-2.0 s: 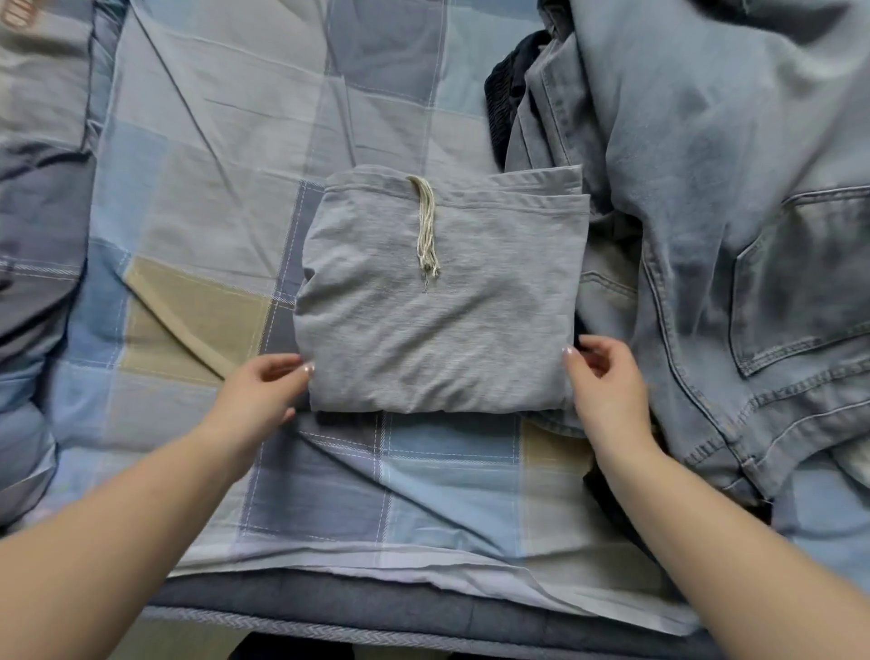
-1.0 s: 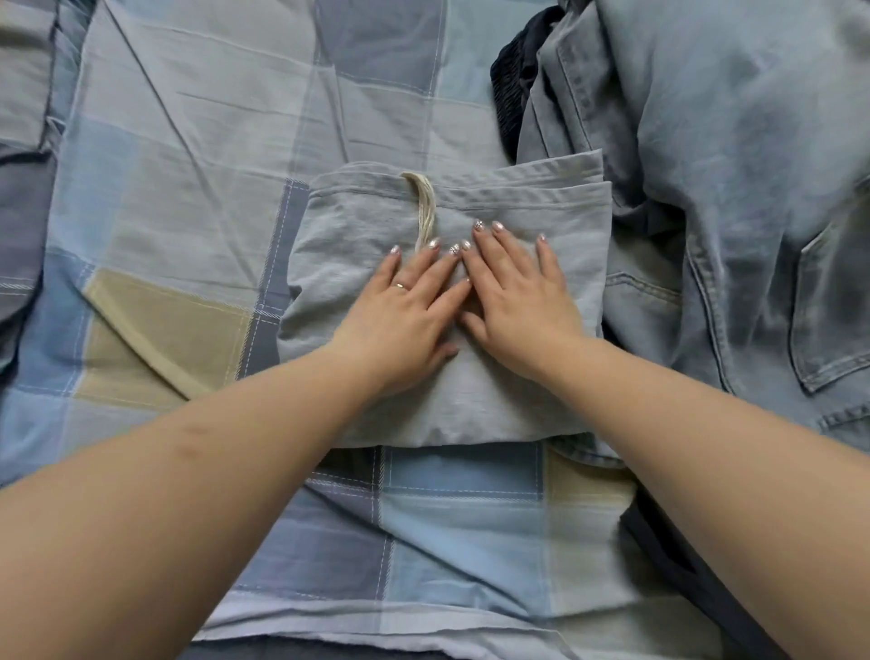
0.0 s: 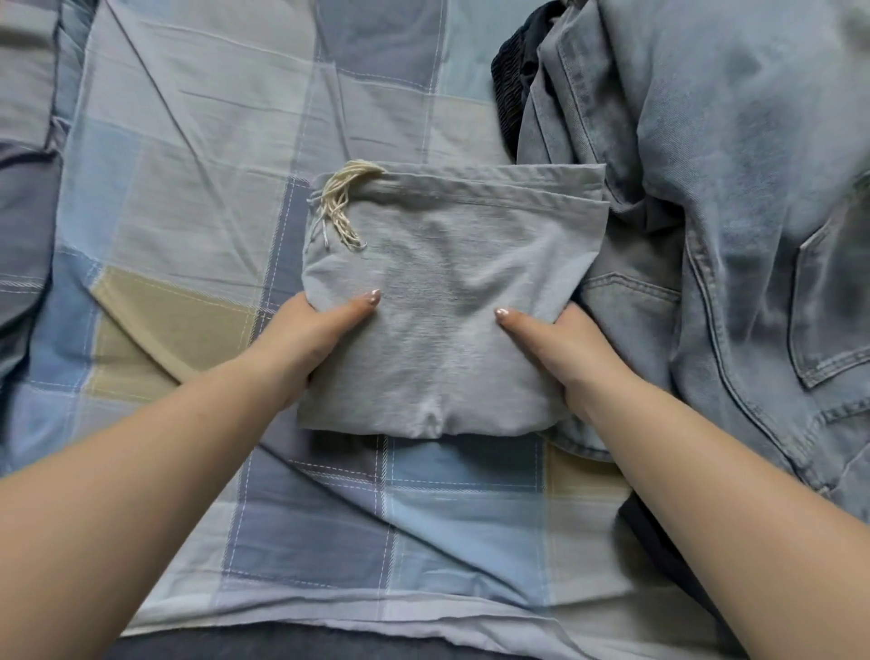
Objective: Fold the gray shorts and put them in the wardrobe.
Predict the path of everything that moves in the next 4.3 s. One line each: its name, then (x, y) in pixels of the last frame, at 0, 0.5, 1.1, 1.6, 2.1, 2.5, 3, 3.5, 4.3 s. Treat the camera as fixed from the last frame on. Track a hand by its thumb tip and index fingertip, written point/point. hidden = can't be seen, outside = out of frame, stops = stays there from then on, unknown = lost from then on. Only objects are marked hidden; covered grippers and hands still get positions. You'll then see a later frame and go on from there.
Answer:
gray drawstring shorts: (449, 302) (456, 432) hidden hidden hidden hidden hidden hidden hidden
left hand: (383, 293)/(375, 288) (325, 372)/(325, 337) unknown
right hand: (494, 307)/(510, 292) (601, 408)/(579, 387) unknown

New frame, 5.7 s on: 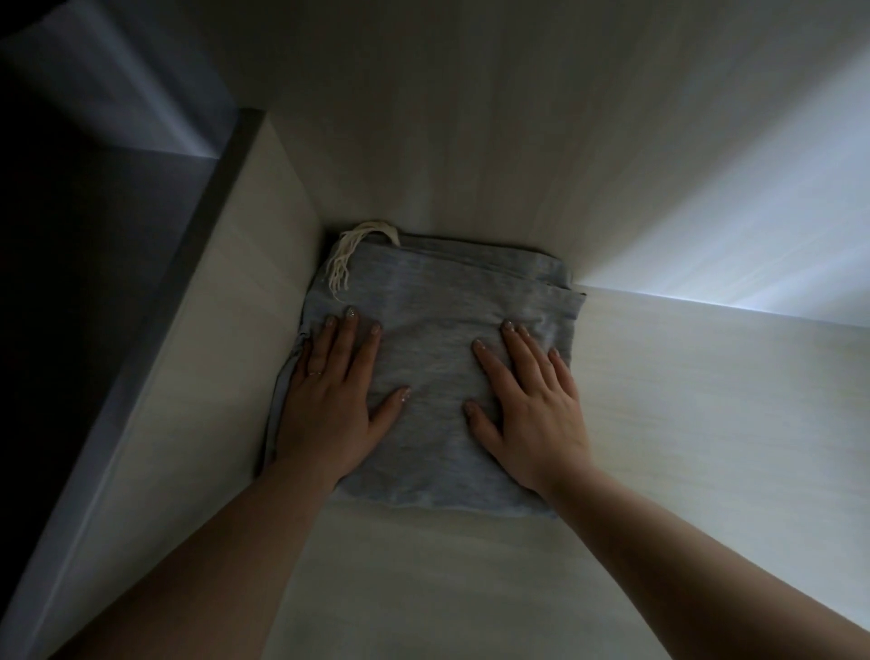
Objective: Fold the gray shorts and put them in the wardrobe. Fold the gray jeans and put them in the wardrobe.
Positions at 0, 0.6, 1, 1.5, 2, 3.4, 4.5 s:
gray drawstring shorts: (428, 374) (460, 388) (460, 388) (460, 388) hidden hidden hidden
left hand: (402, 386)/(370, 325) (426, 381)/(436, 390) unknown
right hand: (468, 400)/(481, 338) (509, 439)/(506, 369) unknown

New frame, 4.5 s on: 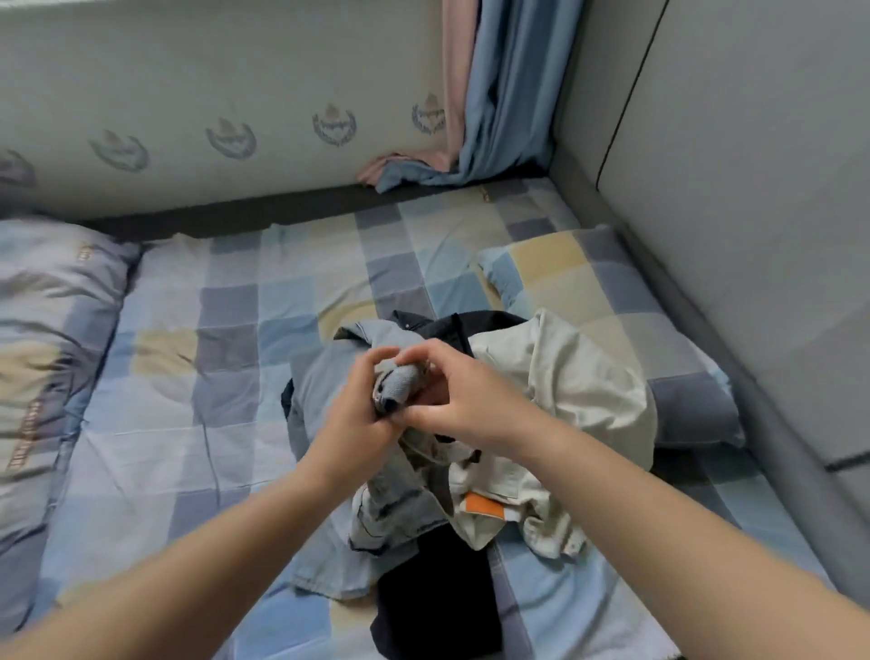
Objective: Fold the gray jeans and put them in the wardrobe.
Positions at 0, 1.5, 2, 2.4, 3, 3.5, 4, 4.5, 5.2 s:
gray jeans: (364, 456) hidden hidden hidden outside outside outside outside outside

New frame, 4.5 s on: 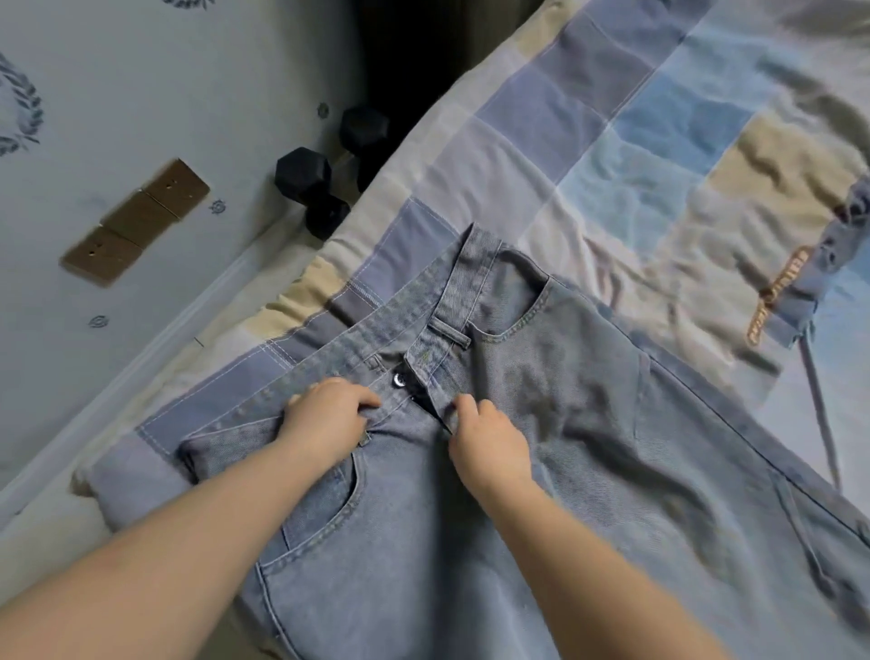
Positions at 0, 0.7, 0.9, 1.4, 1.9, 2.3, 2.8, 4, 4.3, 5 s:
gray jeans: (557, 524) (648, 623) (648, 623) (648, 623) outside outside outside outside outside outside
left hand: (361, 407)/(383, 391) (530, 496)/(537, 453) (768, 640)/(772, 594) outside outside outside outside outside outside outside
right hand: (459, 431)/(463, 405) (643, 550)/(618, 504) outside outside outside outside outside outside outside outside

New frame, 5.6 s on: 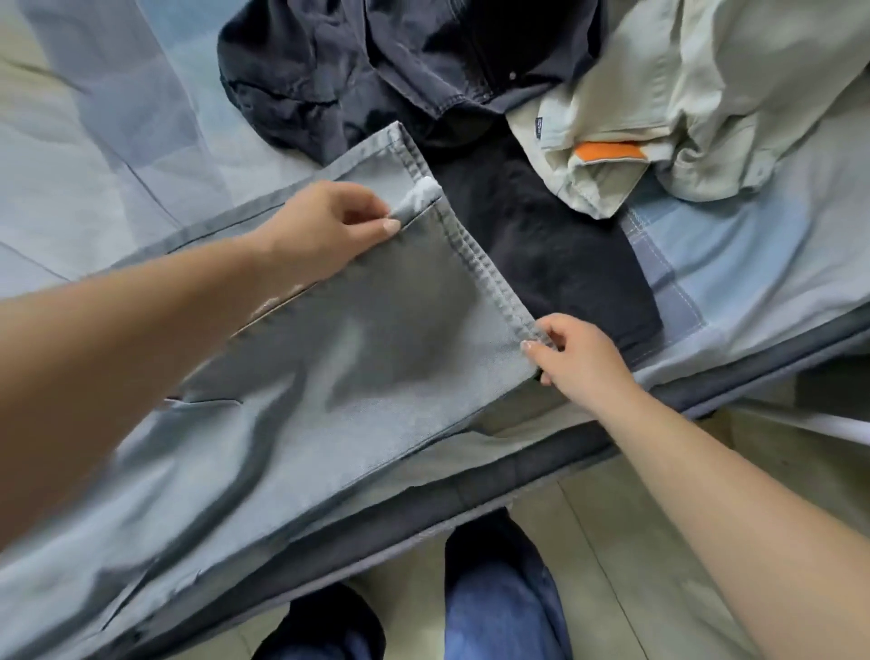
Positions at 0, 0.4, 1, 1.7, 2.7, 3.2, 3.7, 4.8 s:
gray jeans: (231, 429) (237, 424) (228, 386) (228, 386) (206, 396) (169, 407) (191, 360) (205, 336)
left hand: (397, 221)/(391, 232) (410, 267)/(408, 272) (382, 374)/(388, 355) outside outside outside outside outside
right hand: (522, 340)/(522, 341) (569, 433)/(576, 431) (610, 458)/(600, 463) outside outside outside outside (74, 390)/(63, 358)

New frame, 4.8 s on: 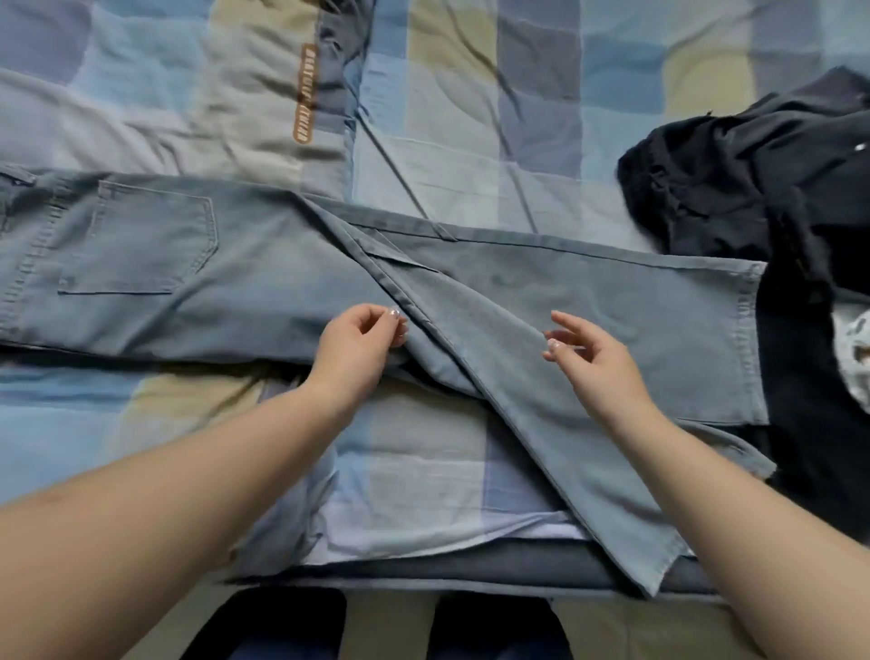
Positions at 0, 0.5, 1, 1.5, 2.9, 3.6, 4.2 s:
gray jeans: (340, 286) (340, 286) (565, 355) (652, 359) (489, 323) (375, 301) (349, 318)
left hand: (393, 313)/(405, 327) (612, 523)/(595, 522) (711, 490)/(685, 489) (822, 251)/(833, 249) (542, 443)/(544, 445) (338, 355)/(341, 357) (270, 373)/(271, 377)
right hand: (551, 343)/(547, 312) (754, 554)/(713, 499) (761, 517)/(747, 472) (812, 413)/(828, 450) (704, 426)/(728, 430) (427, 351)/(431, 361) (348, 404)/(335, 417)

